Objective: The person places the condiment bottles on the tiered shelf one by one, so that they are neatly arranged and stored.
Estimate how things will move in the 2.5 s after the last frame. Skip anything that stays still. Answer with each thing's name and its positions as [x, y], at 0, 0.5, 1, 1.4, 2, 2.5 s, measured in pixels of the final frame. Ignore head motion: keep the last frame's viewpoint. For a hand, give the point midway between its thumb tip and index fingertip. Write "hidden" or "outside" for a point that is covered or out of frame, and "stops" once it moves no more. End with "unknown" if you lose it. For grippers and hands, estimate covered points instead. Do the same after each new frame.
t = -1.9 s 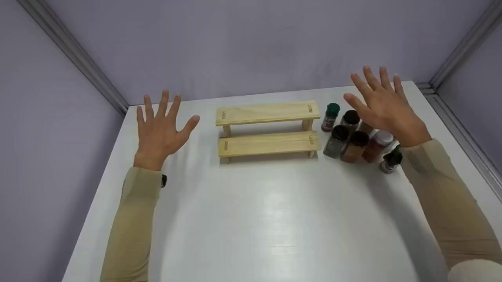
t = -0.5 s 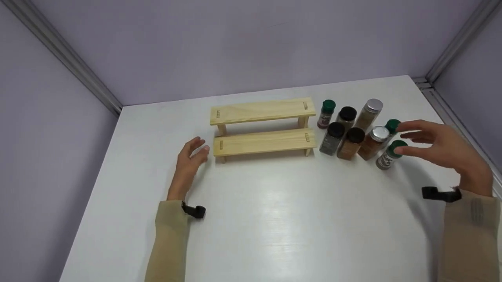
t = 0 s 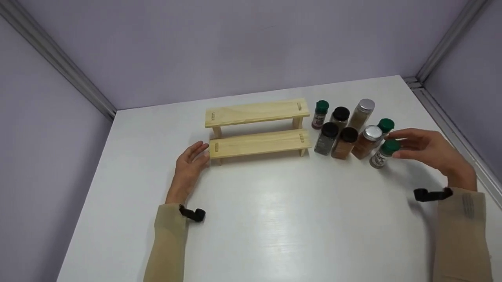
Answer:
small green-capped spice bottle with white label: [384, 154] [384, 154] [383, 153] [382, 152] [361, 149] [328, 135]
right hand: [390, 145] [389, 147] [387, 146] [384, 145] [361, 144] [332, 130]

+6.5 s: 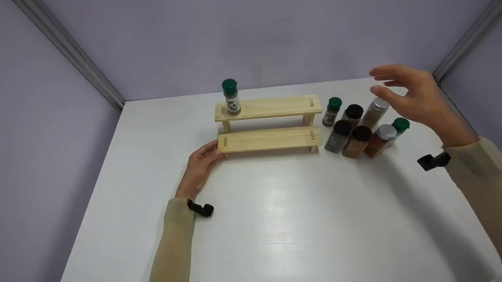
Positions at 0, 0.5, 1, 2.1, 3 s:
small green-capped spice bottle with white label: [398, 128] [398, 128] [399, 127] [412, 110] [353, 83]

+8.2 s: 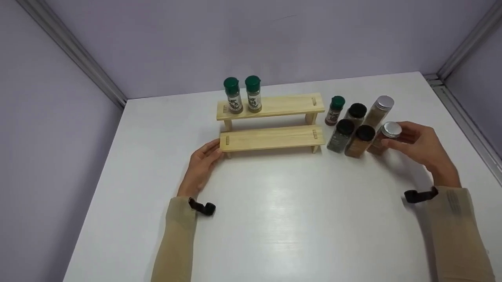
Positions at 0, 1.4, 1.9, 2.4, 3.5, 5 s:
silver-capped jar of red-brown spice: [384, 138] [383, 96] [350, 81] [317, 78] [280, 92] [280, 92]
right hand: [384, 135] [383, 88] [353, 73] [318, 70] [282, 83] [337, 105]

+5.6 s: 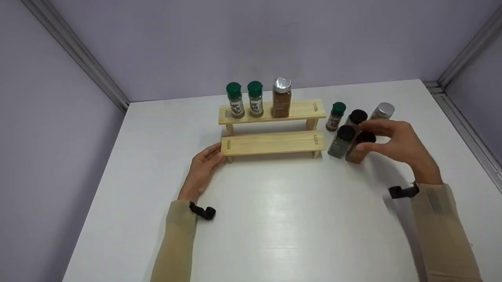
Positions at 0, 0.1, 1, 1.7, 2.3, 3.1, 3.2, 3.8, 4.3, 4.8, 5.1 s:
black-capped jar of orange-brown spice: [360, 147] [360, 147] [359, 147] [374, 137] [376, 120] [356, 106] [351, 106] [330, 100] [315, 93] [309, 93] [305, 94]
right hand: [359, 135] [359, 138] [360, 142] [374, 130] [377, 112] [355, 99] [352, 98] [328, 95] [314, 86] [308, 85] [303, 87]

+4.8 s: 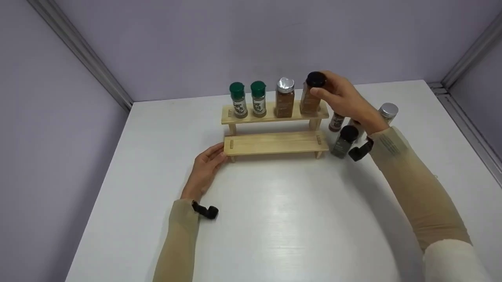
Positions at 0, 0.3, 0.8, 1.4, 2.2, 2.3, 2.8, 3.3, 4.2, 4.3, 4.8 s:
black-capped jar of green herbs: [344, 142] [344, 142] [344, 142] [344, 142] [344, 142] [344, 142] [344, 142] [348, 137] [343, 123] [339, 122] [315, 120]
right hand: [311, 85] [306, 87] [311, 84] [339, 99] [349, 132] [348, 133] [345, 135] [351, 129] [346, 113] [341, 113] [316, 111]

